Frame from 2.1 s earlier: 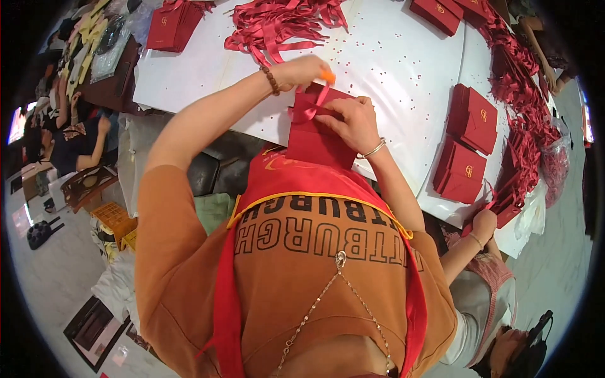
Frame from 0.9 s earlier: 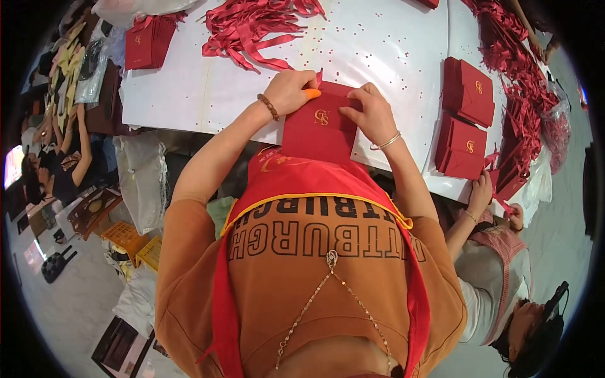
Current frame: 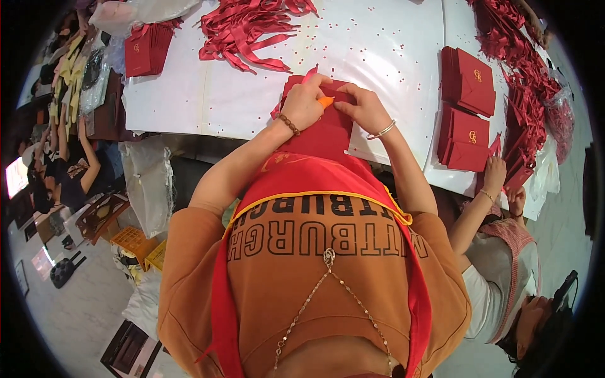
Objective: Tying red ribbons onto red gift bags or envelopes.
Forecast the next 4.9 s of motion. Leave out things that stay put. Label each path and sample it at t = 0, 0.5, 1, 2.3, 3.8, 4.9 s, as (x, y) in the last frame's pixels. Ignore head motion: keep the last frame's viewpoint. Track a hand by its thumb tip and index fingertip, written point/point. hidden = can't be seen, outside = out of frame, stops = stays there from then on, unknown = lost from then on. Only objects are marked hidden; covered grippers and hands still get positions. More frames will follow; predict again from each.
red gift bag with gold logo: (320, 125) (318, 125) (306, 127) (301, 119) (319, 117) (325, 124)
red satin ribbon: (308, 76) (306, 75) (291, 123) (313, 74) stops
red satin ribbon: hidden hidden hidden hidden (271, 78) (247, 106)
left hand: (328, 97)/(328, 89) (328, 99)/(327, 91) (317, 94)/(314, 99) (311, 23)/(318, 25) (269, 73)/(274, 65) (311, 94)/(310, 91)
right hand: (337, 104)/(336, 94) (337, 105)/(339, 95) (325, 106)/(325, 96) (330, 114)/(332, 102) (319, 99)/(321, 80) (325, 102)/(322, 88)

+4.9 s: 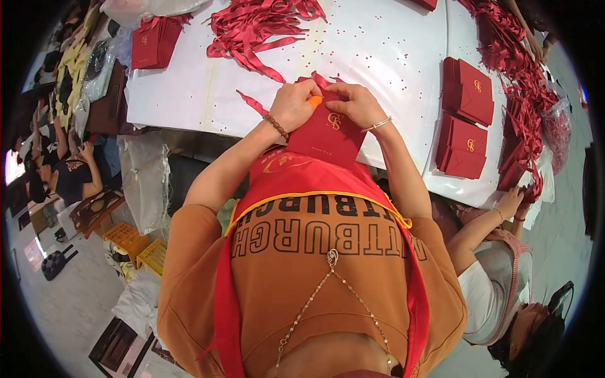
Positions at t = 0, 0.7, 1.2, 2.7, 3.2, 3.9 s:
red satin ribbon: (253, 104) (251, 99) (282, 106) (304, 85) (306, 88) (287, 110)
left hand: (317, 97)/(315, 94) (321, 97)/(314, 91) (314, 96)/(305, 96) (300, 75)/(306, 71) (324, 56)/(323, 50) (322, 83)/(319, 82)

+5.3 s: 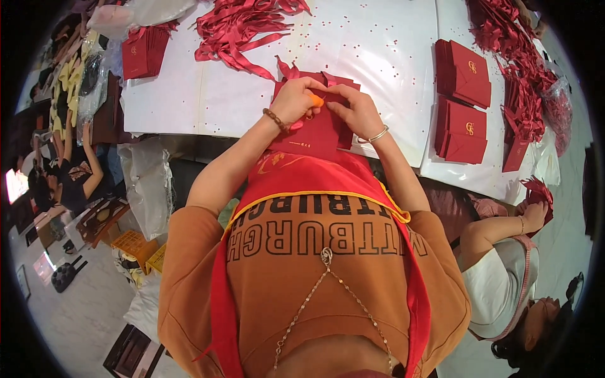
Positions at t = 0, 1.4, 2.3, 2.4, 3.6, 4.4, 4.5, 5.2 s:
red gift bag with gold logo: (310, 125) (298, 119) (293, 119) (295, 114) (194, 113) stops
red gift bag with gold logo: hidden (344, 94) (344, 94) (344, 94) (344, 94) (316, 115) stops
red satin ribbon: (289, 76) (292, 106) (292, 78) (294, 74) (183, 81) stops
red satin ribbon: hidden hidden hidden hidden (251, 66) (240, 74) (241, 74) (246, 79)
left hand: (318, 101)/(323, 92) (299, 66)/(292, 63) (279, 33)/(284, 41) (274, 34)/(280, 40) (254, 81)/(258, 71) (298, 96)/(302, 92) (301, 92)/(304, 87) (308, 88)/(308, 85)
right hand: (330, 105)/(328, 89) (322, 104)/(324, 93) (315, 109)/(317, 90) (315, 107)/(318, 89) (329, 91)/(337, 78) (319, 93)/(323, 82) (319, 94)/(323, 83) (319, 93)/(318, 82)

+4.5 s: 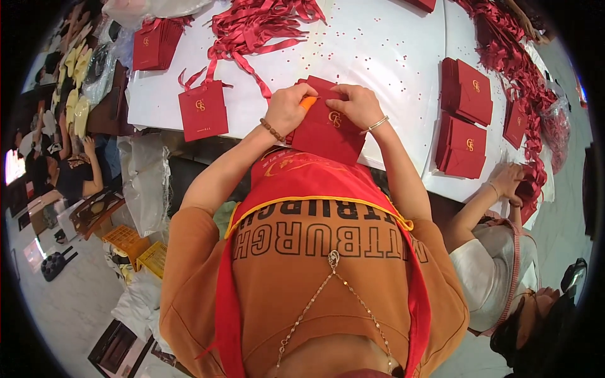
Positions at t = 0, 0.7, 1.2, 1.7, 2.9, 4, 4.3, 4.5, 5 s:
red satin ribbon: (254, 76) (262, 77) (262, 77) (293, 113) (312, 99) (303, 93) stops
left hand: (312, 99)/(315, 95) (319, 96)/(320, 93) (317, 96)/(320, 94) (322, 85)/(311, 81) (286, 68)/(280, 70) (333, 107)/(333, 105) stops
right hand: (329, 102)/(333, 92) (330, 102)/(329, 91) (329, 104)/(327, 93) (327, 107)/(332, 97) (330, 100)/(334, 93) (344, 113)/(347, 102) stops

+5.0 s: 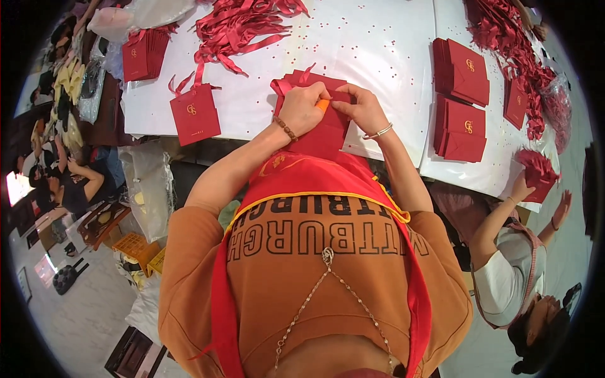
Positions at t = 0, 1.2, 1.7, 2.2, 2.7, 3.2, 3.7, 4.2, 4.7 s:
red gift bag with gold logo: (321, 125) (302, 128) (300, 122) (289, 113) (315, 112) (304, 101) (307, 112) (310, 115) (314, 117)
red satin ribbon: (281, 86) (290, 120) (290, 102) (308, 79) (301, 61) (289, 62) stops
red satin ribbon: hidden hidden hidden hidden hidden hidden (250, 67) (250, 98) (247, 99)
left hand: (325, 100)/(325, 97) (318, 90)/(310, 93) (323, 71)/(321, 75) (282, 22)/(289, 22) (294, 81)/(294, 76) (277, 43)/(273, 38) (275, 83)/(284, 80) (293, 111)/(295, 103) (292, 109)/(295, 99)
right hand: (334, 105)/(336, 94) (327, 107)/(327, 98) (327, 106)/(327, 98) (337, 110)/(338, 105) (368, 74)/(370, 70) (312, 126)/(307, 94) (310, 100)/(310, 86) stops

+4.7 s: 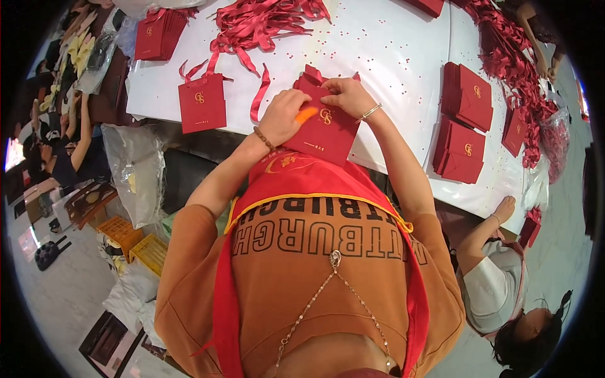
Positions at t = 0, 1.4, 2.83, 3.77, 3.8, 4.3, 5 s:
red satin ribbon: (259, 94) (263, 88) (290, 116) (301, 101) (301, 103) (303, 103) (296, 97)
left hand: (302, 110)/(307, 101) (310, 94)/(312, 92) (315, 91)/(314, 94) (307, 74)/(303, 74) (314, 79)/(309, 78) (324, 88)/(327, 85) (335, 108)/(334, 106)
right hand: (322, 101)/(322, 89) (320, 103)/(320, 88) (320, 107)/(321, 101) (318, 103)/(321, 93) (318, 104)/(322, 94) (347, 113)/(352, 105) (346, 113)/(348, 103)

